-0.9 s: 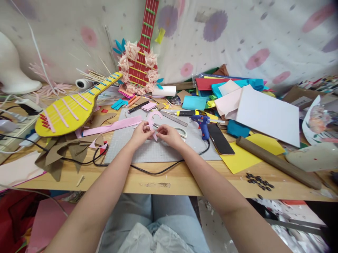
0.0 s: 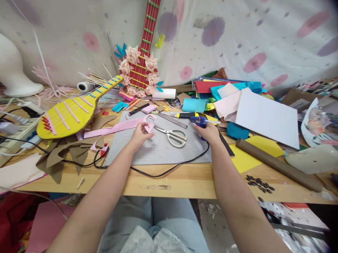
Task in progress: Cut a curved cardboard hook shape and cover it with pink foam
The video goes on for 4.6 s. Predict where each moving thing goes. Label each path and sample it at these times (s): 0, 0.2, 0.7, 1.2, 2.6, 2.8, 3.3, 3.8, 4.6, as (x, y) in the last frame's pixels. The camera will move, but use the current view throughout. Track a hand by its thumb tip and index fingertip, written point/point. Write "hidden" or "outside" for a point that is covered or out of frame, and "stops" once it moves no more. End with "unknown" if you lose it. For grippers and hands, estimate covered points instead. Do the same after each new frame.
curved cardboard hook with pink foam: (149, 123) (150, 123) (149, 122) (150, 121) (153, 139) (151, 144) (150, 146) (153, 142) (159, 143)
blue hot glue gun: (201, 122) (203, 117) (179, 125) (179, 126) (202, 121) stops
left hand: (155, 134)/(148, 126) (152, 131)/(149, 126) (153, 133)/(149, 126) (154, 132)/(151, 127) (152, 127)/(150, 126) (153, 129)/(150, 127) (151, 128)/(149, 128) (150, 127)/(148, 127) (154, 131)/(151, 128)
right hand: (195, 125)/(200, 127) (196, 120)/(197, 123) (175, 129)/(174, 133) (175, 131)/(174, 136) (196, 124)/(205, 119) (203, 119)/(219, 109) (196, 121)/(195, 122) (181, 131)/(181, 129) (170, 144)/(172, 138)

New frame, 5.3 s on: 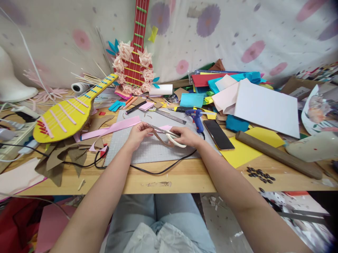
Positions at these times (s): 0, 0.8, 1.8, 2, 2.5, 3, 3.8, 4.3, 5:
curved cardboard hook with pink foam: (158, 138) (158, 137) (159, 138) (157, 138) (150, 133) (155, 129) (155, 132) (157, 139) (146, 131)
white-handled scissors: (170, 135) (171, 133) (173, 133) (174, 127) (171, 133) stops
left hand: (154, 129)/(150, 128) (153, 128)/(150, 127) (154, 128)/(150, 127) (152, 127)/(149, 126) (142, 122)/(139, 121) (143, 121)/(146, 123) (161, 136)/(159, 133) (160, 131)/(158, 134) (144, 127)/(146, 127)
right hand: (169, 141)/(169, 138) (170, 137)/(172, 135) (169, 137)/(173, 136) (172, 132)/(175, 131) (173, 135)/(172, 127) (172, 127)/(171, 126) (167, 128)/(169, 122) (167, 126)/(168, 125) (192, 114)/(195, 116)

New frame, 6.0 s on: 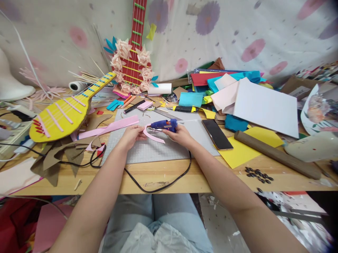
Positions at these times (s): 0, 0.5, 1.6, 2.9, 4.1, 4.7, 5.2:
right hand: (162, 131)/(163, 128) (163, 131)/(163, 128) (163, 130)/(164, 129) (165, 131)/(169, 136) (161, 132)/(162, 129) (162, 132)/(163, 130) (165, 128)/(167, 130)

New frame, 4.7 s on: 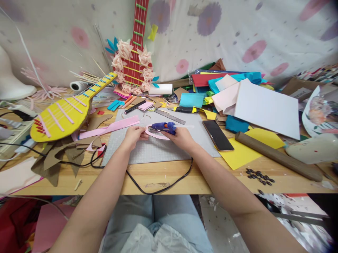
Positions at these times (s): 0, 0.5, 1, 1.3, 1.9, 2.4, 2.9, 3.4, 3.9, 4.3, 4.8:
blue hot glue gun: (165, 128) (169, 124) (194, 114) (191, 117) stops
right hand: (163, 132)/(164, 131) (166, 129)/(168, 131) (188, 116)/(191, 118) (193, 114)/(203, 113) (149, 125)/(157, 130) (154, 131)/(158, 132) (154, 131)/(155, 129) (153, 128)/(162, 128) (152, 132)/(157, 123) (154, 128)/(160, 128) (150, 134)/(154, 123)

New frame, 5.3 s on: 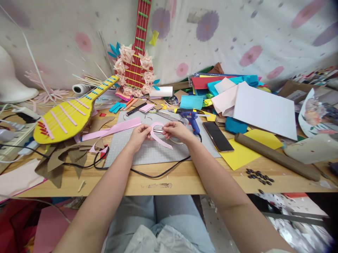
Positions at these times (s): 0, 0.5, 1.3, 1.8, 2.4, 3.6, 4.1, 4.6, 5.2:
curved cardboard hook with pink foam: (154, 135) (150, 132) (142, 129) (149, 128) (151, 130) (156, 140) (155, 139) (155, 131) (150, 130)
left hand: (154, 128)/(151, 131) (150, 125)/(148, 128) (148, 128)/(147, 125) (152, 132)/(154, 130) (156, 131)/(156, 131) (145, 124)/(147, 124) (144, 123)/(147, 123) (145, 122)/(147, 123) (147, 122)/(146, 121)
right hand: (161, 129)/(164, 128) (165, 122)/(170, 128) (165, 119)/(172, 127) (159, 128)/(164, 122) (159, 130)/(164, 126) (160, 130)/(161, 131) (160, 129)/(162, 131) (160, 130)/(160, 130) (154, 137)/(155, 136)

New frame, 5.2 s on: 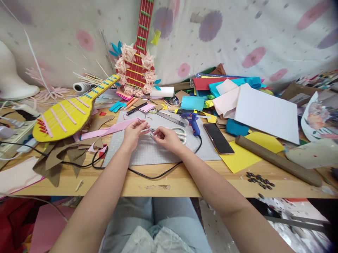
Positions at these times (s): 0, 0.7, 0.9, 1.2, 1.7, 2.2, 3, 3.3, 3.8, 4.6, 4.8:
blue hot glue gun: (192, 120) (192, 120) (192, 120) (192, 120) (190, 118) (169, 128) (168, 130) (169, 129) (170, 128) stops
left hand: (147, 123)/(146, 121) (147, 124)/(146, 118) (148, 124)/(146, 118) (145, 122)/(144, 117) (144, 121)/(142, 116) (146, 124)/(145, 120) (147, 125)/(147, 121) (148, 126)/(148, 122) (150, 129)/(151, 125) (152, 130)/(153, 127) (153, 131)/(154, 127)
right hand: (154, 137)/(155, 137) (154, 136)/(156, 135) (153, 135)/(155, 134) (179, 137)/(183, 137) (187, 121)/(190, 123) (167, 135)/(168, 133) (166, 137)/(166, 134) (166, 136)/(166, 133) (167, 134)/(167, 131) stops

